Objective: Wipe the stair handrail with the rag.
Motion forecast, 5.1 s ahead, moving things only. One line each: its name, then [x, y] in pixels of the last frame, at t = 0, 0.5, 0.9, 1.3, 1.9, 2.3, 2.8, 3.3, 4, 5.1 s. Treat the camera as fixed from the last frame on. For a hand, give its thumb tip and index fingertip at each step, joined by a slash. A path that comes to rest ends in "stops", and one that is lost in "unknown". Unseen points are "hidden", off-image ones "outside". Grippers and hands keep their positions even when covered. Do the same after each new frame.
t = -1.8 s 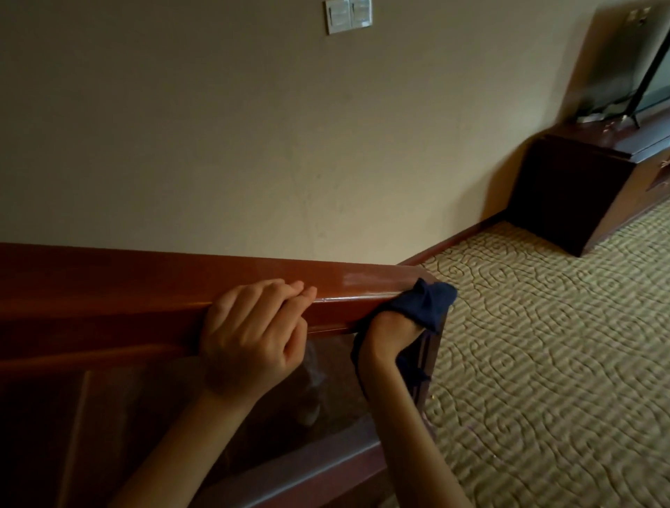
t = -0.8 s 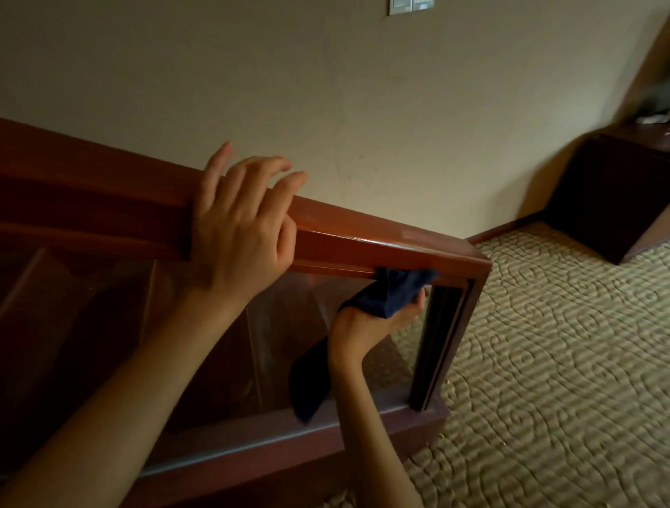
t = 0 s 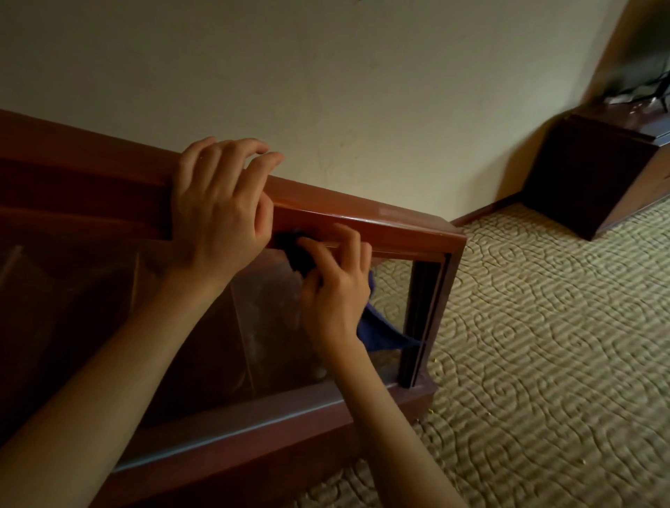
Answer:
dark blue rag: [351, 295] [373, 235] [349, 274] [413, 242] [444, 262] [445, 257] [442, 235] [465, 234] [442, 230] [383, 195]
left hand: [254, 176]/[268, 150] [249, 174]/[263, 153] [280, 180]/[293, 167] [359, 223]/[358, 220] [356, 221]/[359, 219] [383, 226]/[369, 209] unknown
right hand: [322, 261]/[304, 239] [292, 185]/[283, 175] [320, 184]/[304, 182] [355, 183]/[350, 201] [386, 195]/[393, 222] [388, 194]/[389, 221] [369, 186]/[373, 211] [427, 219]/[394, 207] [406, 198]/[368, 182] [382, 186]/[331, 182]

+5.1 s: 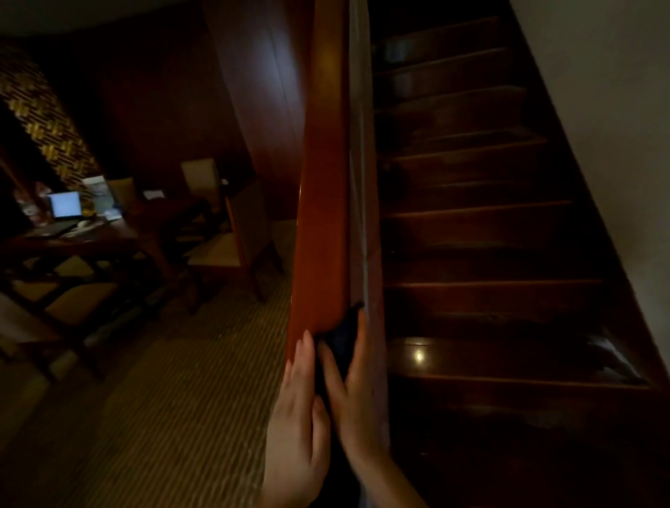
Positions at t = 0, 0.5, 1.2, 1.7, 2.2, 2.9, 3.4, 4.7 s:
dark blue rag: [339, 367] [328, 292] [333, 289] [327, 323] [342, 391] [334, 346] [343, 306] [343, 442]
left hand: [320, 388]/[312, 334] [339, 330]/[313, 287] [300, 329]/[269, 299] [300, 402]/[269, 381] [291, 407]/[274, 384] [323, 321]/[313, 279] [333, 272]/[331, 245] [334, 465]/[317, 411]
right hand: [319, 338]/[360, 300] [325, 240]/[353, 213] [323, 240]/[327, 206] [312, 293]/[296, 287] [334, 379]/[314, 377] [326, 292]/[351, 266] [326, 266]/[351, 242] [325, 410]/[358, 364]

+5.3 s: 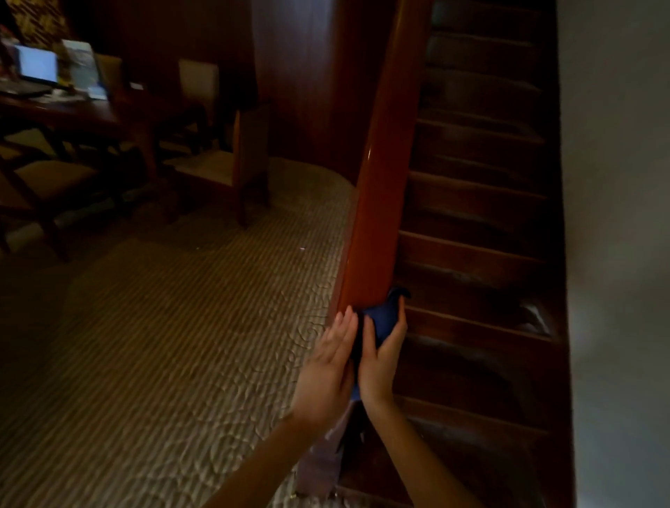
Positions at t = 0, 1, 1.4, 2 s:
dark blue rag: [375, 330] [361, 348] [358, 359] [359, 360]
left hand: [355, 358]/[355, 314] [347, 386]/[328, 340] [334, 386]/[323, 366] [334, 392]/[334, 370]
right hand: [370, 316]/[400, 297] [369, 332]/[392, 317] [342, 345]/[374, 330] [345, 345]/[367, 331]

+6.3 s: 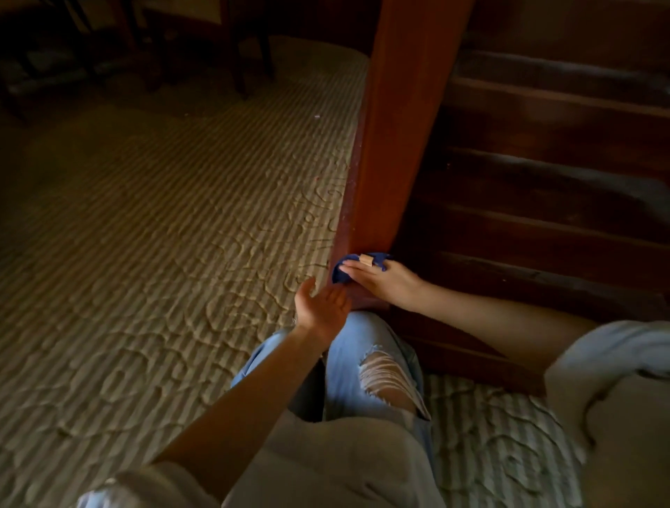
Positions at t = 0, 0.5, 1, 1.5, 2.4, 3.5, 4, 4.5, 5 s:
dark blue rag: hidden [474, 259] [418, 280] [396, 250] [385, 256] [386, 254] [410, 200] [430, 146] [468, 51]
left hand: [321, 283]/[342, 292] [362, 298]/[371, 299] [405, 281]/[417, 277] [382, 213]/[413, 167] [422, 152]/[426, 103] [421, 153]/[427, 105] [416, 152]/[424, 106] [410, 149]/[425, 108] outside

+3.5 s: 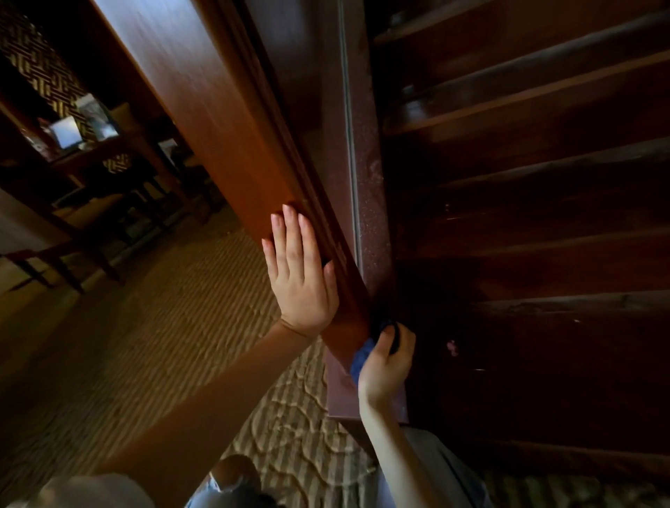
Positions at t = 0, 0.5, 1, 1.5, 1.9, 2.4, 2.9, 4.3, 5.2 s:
dark blue rag: [374, 349] [355, 293] [338, 240] [287, 158] [247, 62] outside outside outside [275, 62]
left hand: [324, 254]/[294, 212] [323, 253]/[297, 212] [316, 251]/[301, 213] [208, 65]/outside [201, 59]/outside outside outside outside [211, 141]/[182, 23]
right hand: [389, 328]/[382, 324] [371, 270]/[355, 257] [349, 220]/[336, 203] [293, 137]/[284, 95] [237, 7]/outside outside outside outside outside/[240, 2]

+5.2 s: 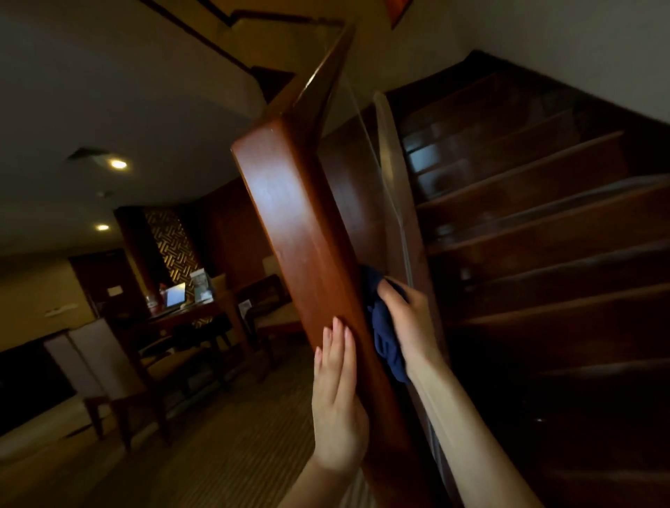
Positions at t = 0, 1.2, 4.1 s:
dark blue rag: [384, 323] outside outside
left hand: [339, 374]/[343, 319] [345, 395]/[340, 349] outside
right hand: [378, 286]/[368, 294] outside outside/[404, 491]

